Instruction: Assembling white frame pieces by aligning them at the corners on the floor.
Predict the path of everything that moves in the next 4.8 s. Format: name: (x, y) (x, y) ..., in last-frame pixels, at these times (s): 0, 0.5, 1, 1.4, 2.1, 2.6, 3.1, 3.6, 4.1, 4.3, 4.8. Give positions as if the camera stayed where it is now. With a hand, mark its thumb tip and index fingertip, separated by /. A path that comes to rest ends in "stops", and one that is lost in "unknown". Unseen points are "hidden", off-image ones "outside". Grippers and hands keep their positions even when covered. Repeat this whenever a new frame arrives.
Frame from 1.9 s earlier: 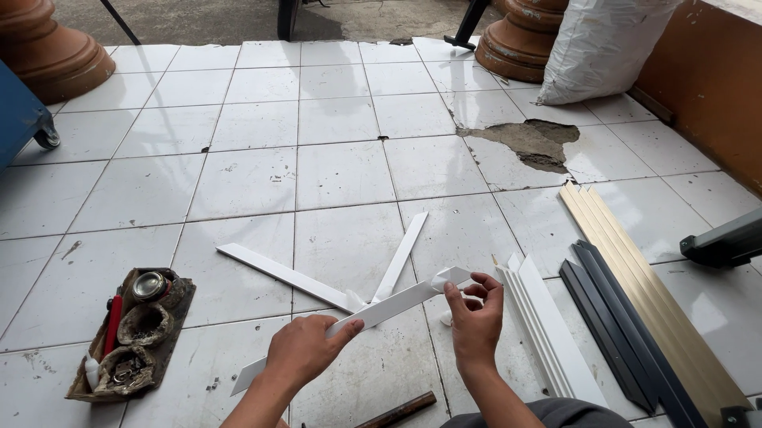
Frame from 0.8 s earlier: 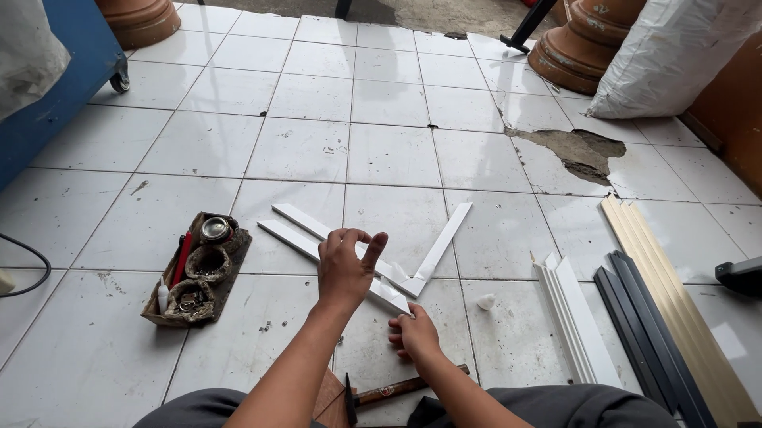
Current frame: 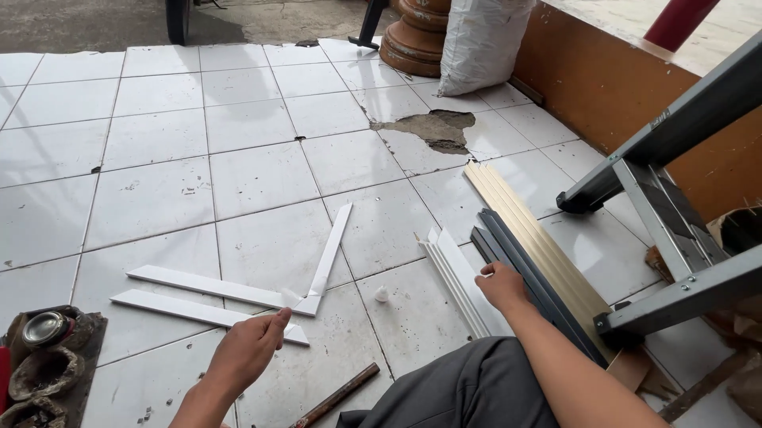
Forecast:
short white mitered frame strip: (469, 279) (472, 278) (397, 245) (230, 314) (216, 285) (220, 287) (225, 284) (231, 290) (245, 305) (251, 309) (256, 316)
left hand: (285, 307)/(273, 357) (299, 313)/(282, 358) (299, 310)/(303, 346) (261, 331)/(255, 322) (244, 312)/(243, 302) (253, 315)/(241, 309) (254, 317)/(244, 307) (265, 326)/(251, 316) (264, 328)/(257, 326) (267, 327)/(264, 327) (272, 336)/(268, 335)
right hand: (480, 281)/(485, 276) (482, 304)/(481, 285) (401, 248)/(399, 246) (273, 333)/(266, 336) (278, 350)/(272, 333) (278, 350)/(285, 327) (279, 363)/(286, 332) (274, 347)/(283, 323) (273, 375)/(269, 373) (262, 377)/(262, 376) (259, 359)/(260, 354)

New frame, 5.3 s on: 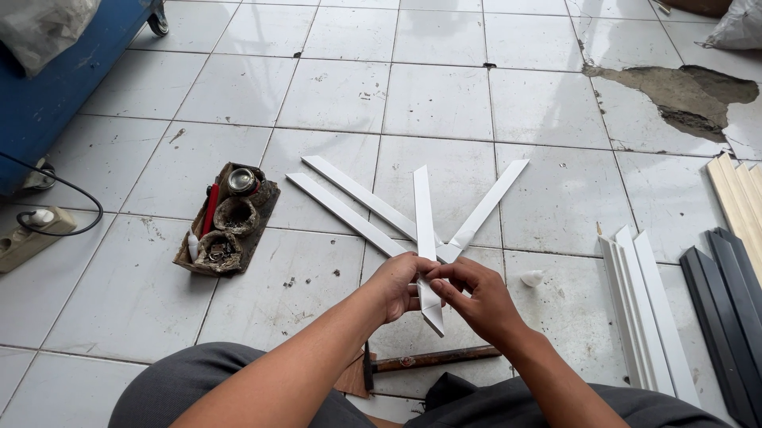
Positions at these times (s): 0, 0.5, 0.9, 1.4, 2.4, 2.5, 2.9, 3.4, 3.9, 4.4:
long white mitered frame strip: (352, 218) (352, 218) (352, 218) (352, 218) (352, 218) (352, 218) (352, 218) (374, 233) stops
short white mitered frame strip: (426, 244) (416, 232) (427, 237) (428, 230) (506, 224) (506, 225) (493, 226) (484, 219) stops
left hand: (436, 266)/(432, 265) (425, 251)/(423, 254) (434, 255)/(431, 261) (436, 252)/(434, 258) (424, 274)/(426, 252) (419, 281)/(428, 251) (433, 284)/(437, 263) (444, 286)/(449, 267) stops
right hand: (431, 283)/(427, 277) (428, 299)/(428, 286) (427, 297)/(433, 292) (436, 271)/(443, 264) (482, 267)/(496, 272) (485, 269)/(494, 276) (478, 276)/(483, 279) (477, 272)/(481, 280) (474, 277)/(471, 298) (472, 275)/(469, 296)

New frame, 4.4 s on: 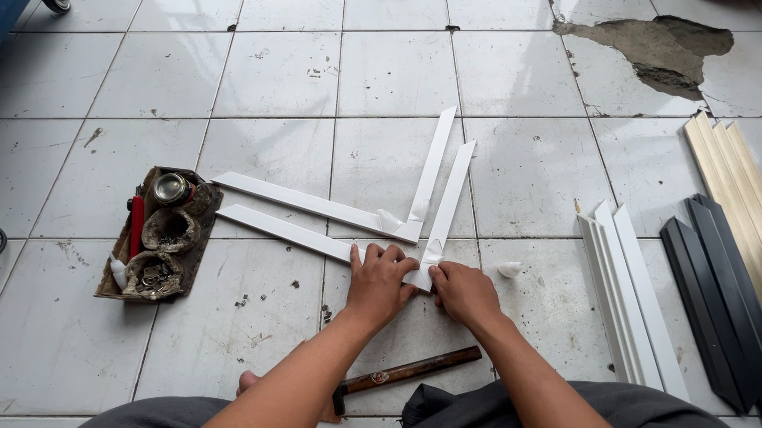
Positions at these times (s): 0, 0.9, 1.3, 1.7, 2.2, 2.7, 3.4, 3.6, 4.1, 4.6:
small white glue bottle: (508, 269) (508, 269) (508, 269) (508, 269) (508, 269) (508, 269) (508, 269) (508, 269) (504, 260) (451, 317)
left hand: (410, 287)/(415, 268) (409, 286)/(414, 268) (409, 286)/(414, 269) (410, 287)/(414, 269) (414, 283)/(419, 263) (421, 277)/(435, 271) (420, 277)/(432, 281) stops
right hand: (436, 270)/(436, 292) (435, 269)/(438, 292) (436, 270)/(438, 292) (435, 271)/(438, 292) (433, 272)/(434, 292) (430, 285)/(441, 303) (476, 292)/(478, 303) (557, 246)/(554, 276) (496, 270)/(500, 259) (456, 331)/(464, 323)

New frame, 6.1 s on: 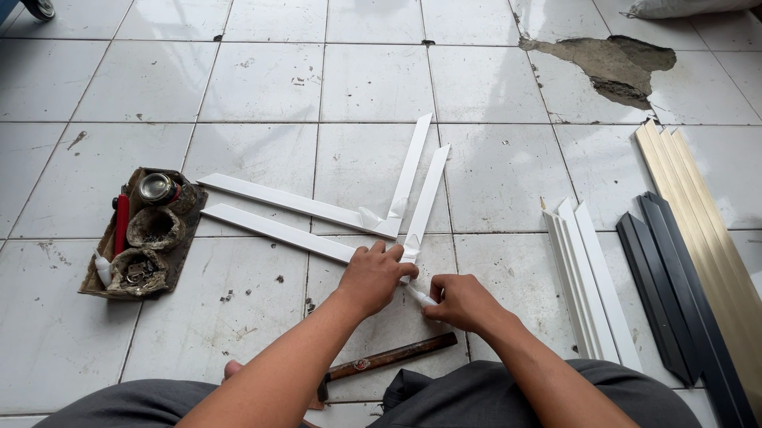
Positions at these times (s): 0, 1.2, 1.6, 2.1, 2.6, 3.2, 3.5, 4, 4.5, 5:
small white glue bottle: (423, 298) (422, 297) (422, 297) (423, 297) (422, 296) (421, 296) (421, 296) (422, 298) (476, 254) (472, 254)
right hand: (428, 311)/(439, 308) (422, 311)/(439, 308) (422, 310)/(439, 308) (422, 309)/(440, 308) (422, 309)/(440, 307) (422, 309)/(440, 307) (422, 309)/(440, 308) (423, 311)/(441, 307) (470, 265)/(477, 252) (482, 277)/(487, 260)

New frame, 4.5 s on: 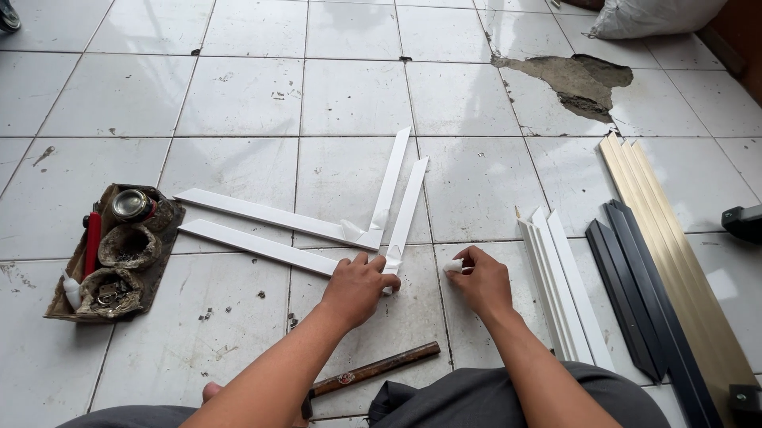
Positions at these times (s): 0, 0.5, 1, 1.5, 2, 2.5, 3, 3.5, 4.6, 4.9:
long white mitered frame strip: (283, 252) (279, 250) (283, 252) (286, 252) (286, 252) (283, 253) (292, 263) (283, 273) (286, 154) (285, 149)
short white mitered frame strip: (406, 220) (404, 219) (405, 222) (406, 220) (405, 219) (404, 221) (413, 226) (407, 242) (474, 232) (480, 235)
left hand: (380, 288)/(390, 286) (378, 285)/(388, 284) (378, 286)/(389, 287) (382, 288)/(390, 285) (393, 289)/(394, 289) (377, 298)/(368, 261) (384, 297)/(379, 271) (311, 275)/(330, 295) (357, 273)/(346, 243) (353, 272)/(341, 239)
right hand: (450, 277)/(456, 264) (463, 288)/(467, 272) (401, 325)/(399, 299) (402, 320)/(414, 327) (409, 311)/(417, 331) (417, 297)/(419, 310) (408, 262)/(404, 277) (397, 269)/(393, 299) (390, 279)/(382, 266) (388, 279)/(381, 264)

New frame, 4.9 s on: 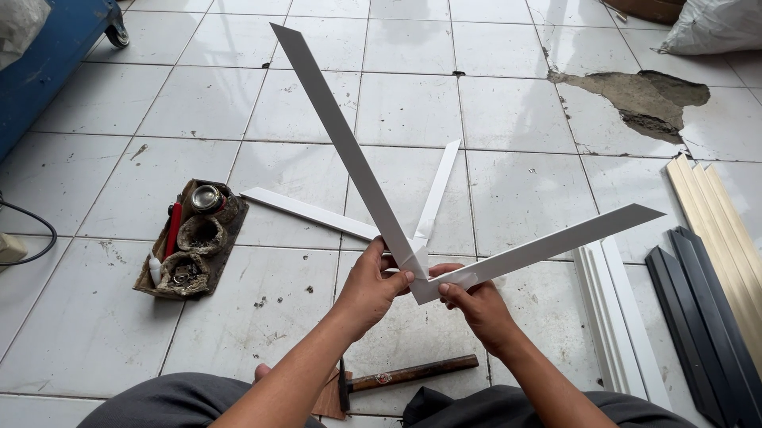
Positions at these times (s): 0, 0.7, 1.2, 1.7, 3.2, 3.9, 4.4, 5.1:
long white mitered frame strip: (350, 155) (355, 127) (352, 131) (373, 128) (407, 135) (407, 136) (399, 133) (383, 126)
short white mitered frame strip: (538, 250) (545, 341) (494, 363) (474, 367) (446, 370) (447, 370) (450, 368) (472, 364)
small white glue bottle: (501, 280) (501, 280) (501, 280) (501, 269) (441, 297) (440, 297) (442, 295) (496, 273)
left hand: (406, 275)/(395, 243) (425, 302)/(417, 255) (404, 297)/(402, 263) (405, 300)/(409, 271) (401, 307)/(414, 280) (399, 306)/(413, 279) (400, 303)/(412, 277) (407, 298)/(414, 268)
right hand: (440, 286)/(432, 270) (424, 300)/(423, 271) (453, 320)/(440, 271) (496, 270)/(494, 266) (427, 310)/(431, 308) (426, 311)/(429, 311) (430, 308)/(432, 306) (494, 283)/(496, 268)

